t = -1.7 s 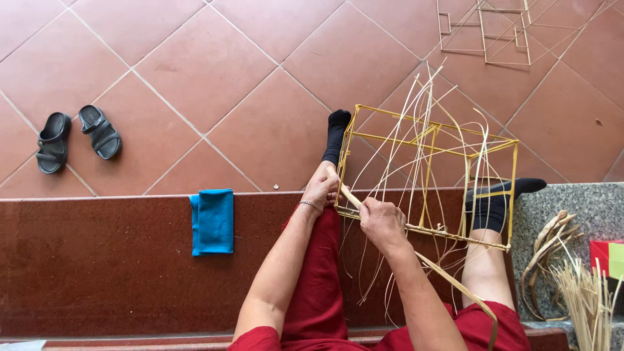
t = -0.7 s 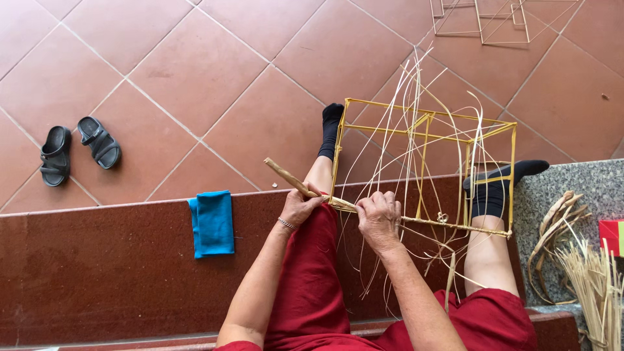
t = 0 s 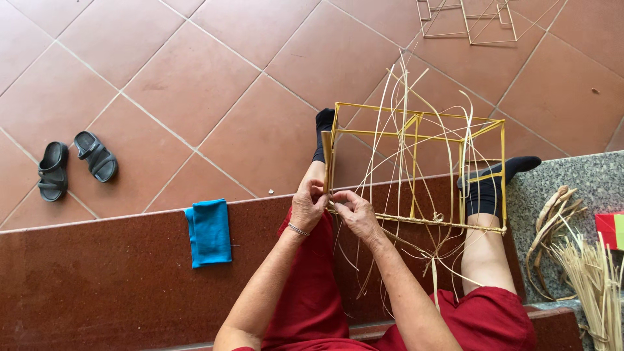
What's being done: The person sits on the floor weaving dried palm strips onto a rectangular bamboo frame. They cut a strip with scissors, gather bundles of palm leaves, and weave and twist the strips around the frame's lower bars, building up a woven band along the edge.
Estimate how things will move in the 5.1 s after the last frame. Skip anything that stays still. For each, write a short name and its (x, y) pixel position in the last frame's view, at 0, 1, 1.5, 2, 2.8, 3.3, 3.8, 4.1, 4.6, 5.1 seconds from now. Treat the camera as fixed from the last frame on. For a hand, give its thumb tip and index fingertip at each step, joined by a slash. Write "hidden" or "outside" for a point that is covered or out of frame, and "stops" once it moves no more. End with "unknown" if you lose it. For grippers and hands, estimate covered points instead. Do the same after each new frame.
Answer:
dried palm strip: (328, 171) (348, 216) (363, 226) (376, 174) (381, 231) (416, 188) (422, 180) (384, 226) (394, 237) (445, 251)
left hand: (326, 194)/(322, 186) (335, 197)/(336, 193) (341, 203)/(346, 201) (341, 200)/(338, 195) (348, 201)/(354, 199) (338, 194)/(339, 191) (341, 200)/(348, 196) (344, 203)/(345, 193) (341, 197)/(338, 175) (346, 216)/(355, 207)
right hand: (336, 204)/(333, 197) (352, 222)/(364, 227) (370, 240)/(379, 233) (387, 209)/(386, 208) (359, 198)/(348, 194) (385, 199)/(384, 194) (422, 194)/(437, 177) (386, 202)/(387, 200) (411, 236)/(393, 242) (455, 246)/(427, 245)

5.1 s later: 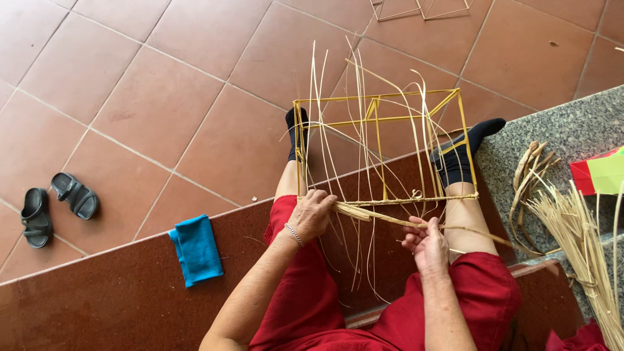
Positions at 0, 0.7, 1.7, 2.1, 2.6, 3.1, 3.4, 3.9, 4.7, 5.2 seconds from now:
dried palm strip: (429, 226) (317, 182) (402, 227) (452, 238) (437, 214) (400, 155) (346, 151) (320, 141) (379, 154) (376, 159)
left hand: (327, 209)/(333, 200) (322, 194)/(314, 185) (332, 190)/(329, 187) (335, 191)/(333, 187) (335, 198)/(342, 191) (340, 192)/(341, 189) (335, 190)/(335, 185) (330, 188)/(327, 180) (345, 194)/(341, 190) (343, 201)/(338, 198)
right hand: (438, 220)/(412, 223) (333, 194)/(330, 180) (354, 209)/(355, 207) (401, 223)/(409, 227) (413, 217)/(421, 215) (408, 191)/(409, 188) (358, 195)/(354, 185) (346, 188)/(342, 171) (375, 186)/(368, 171) (377, 188)/(378, 172)

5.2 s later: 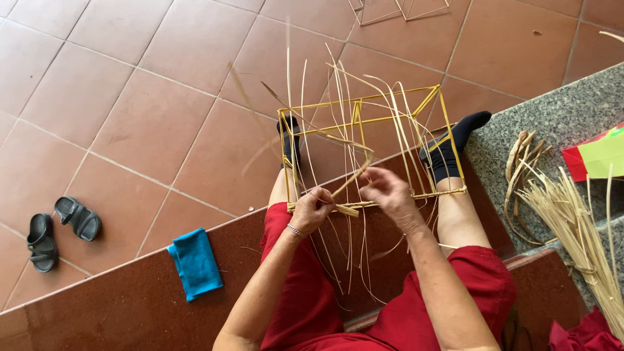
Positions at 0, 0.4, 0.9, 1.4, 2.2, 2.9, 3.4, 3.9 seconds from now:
yellow rectangular frame with thin stakes: (368, 149) (367, 148) (368, 149) (367, 149) (362, 149) (352, 148) (351, 148) (372, 152)
dried palm strip: (363, 161) (339, 189) (387, 216) (429, 217) (438, 217) (423, 197) (417, 193) (450, 193)
left hand: (335, 204)/(329, 202) (331, 195)/(325, 202) (327, 191)/(321, 172) (286, 200)/(286, 195) (311, 207)/(309, 202) (324, 210)/(334, 198) (324, 212)/(332, 197) (445, 287)/(473, 275)
right hand: (364, 189)/(365, 173) (360, 195)/(366, 198) (400, 214)/(401, 215) (463, 218)/(447, 214) (467, 219)/(455, 213) outside outside outside

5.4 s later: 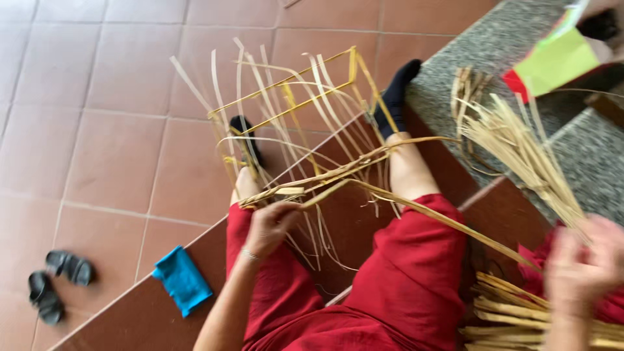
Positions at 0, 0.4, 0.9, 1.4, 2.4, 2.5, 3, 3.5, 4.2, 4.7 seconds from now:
dried palm strip: (395, 146) (395, 146) (372, 154) (363, 138) (358, 143) (350, 129) (352, 139) stops
long thick dried palm strip: (419, 207) (390, 219) (387, 208) (392, 208) (406, 227) (408, 225) (409, 229) (410, 233) (417, 241) (421, 241)
left hand: (295, 215)/(297, 207) (285, 208)/(287, 202) (283, 189)/(280, 188) (283, 195)/(281, 193) (296, 194)/(298, 187) (297, 188)/(296, 184) (296, 183)/(291, 178) (300, 186)/(296, 183) (303, 181)/(297, 168) (302, 180)/(298, 173)

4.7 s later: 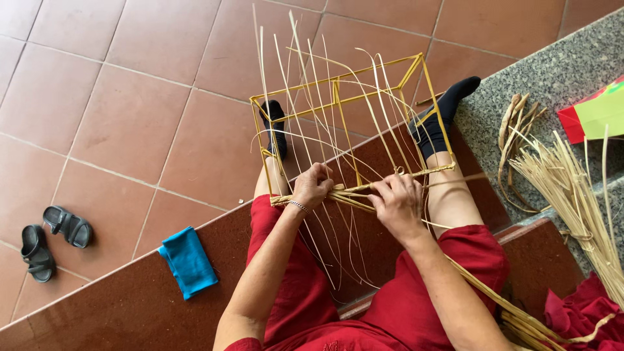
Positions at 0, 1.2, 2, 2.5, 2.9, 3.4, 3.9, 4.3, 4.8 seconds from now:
long thick dried palm strip: (468, 278) (470, 200) (450, 177) (446, 163) (403, 89) (416, 122) (403, 100) (372, 77) (381, 79)
left hand: (331, 182)/(327, 173) (341, 186)/(335, 176) (334, 173)/(327, 169) (349, 182)/(341, 181) (342, 177)/(342, 180) (339, 184)/(341, 174) (339, 180)/(340, 178) (346, 179)/(342, 178) (341, 176)/(342, 180)
right hand: (367, 197)/(373, 191) (358, 169)/(370, 167) (347, 179)/(338, 176) (356, 174)/(345, 170) (368, 158)/(367, 148) (345, 174)/(344, 162) (351, 163)/(355, 155) (366, 147)/(365, 132) (372, 159)/(376, 156)

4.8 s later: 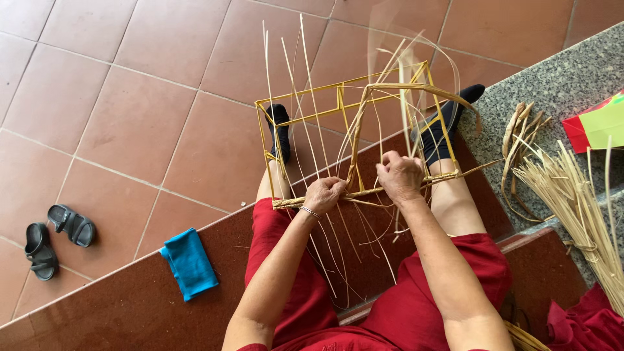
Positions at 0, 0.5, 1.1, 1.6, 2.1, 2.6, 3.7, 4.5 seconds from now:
dried palm strip: (453, 176) (453, 176) (453, 176) (453, 176) (453, 176) (453, 176) (453, 176) (353, 111)
long thick dried palm strip: (385, 86) (385, 80) (393, 112) (414, 139) (404, 134) (421, 134) (452, 153) (448, 155)
left hand: (344, 181)/(344, 185) (343, 189)/(346, 185) (346, 185)/(342, 188) (341, 181)/(336, 173) (360, 146)/(355, 150) (326, 172)/(323, 165) (343, 202)/(350, 189) (350, 179)/(348, 177)
right hand: (375, 165)/(379, 162) (350, 182)/(353, 166) (364, 185)/(371, 185) (381, 188)/(385, 184) (379, 187)/(382, 183) (378, 185)/(383, 184) (388, 189)/(388, 192) (372, 184)/(366, 180)

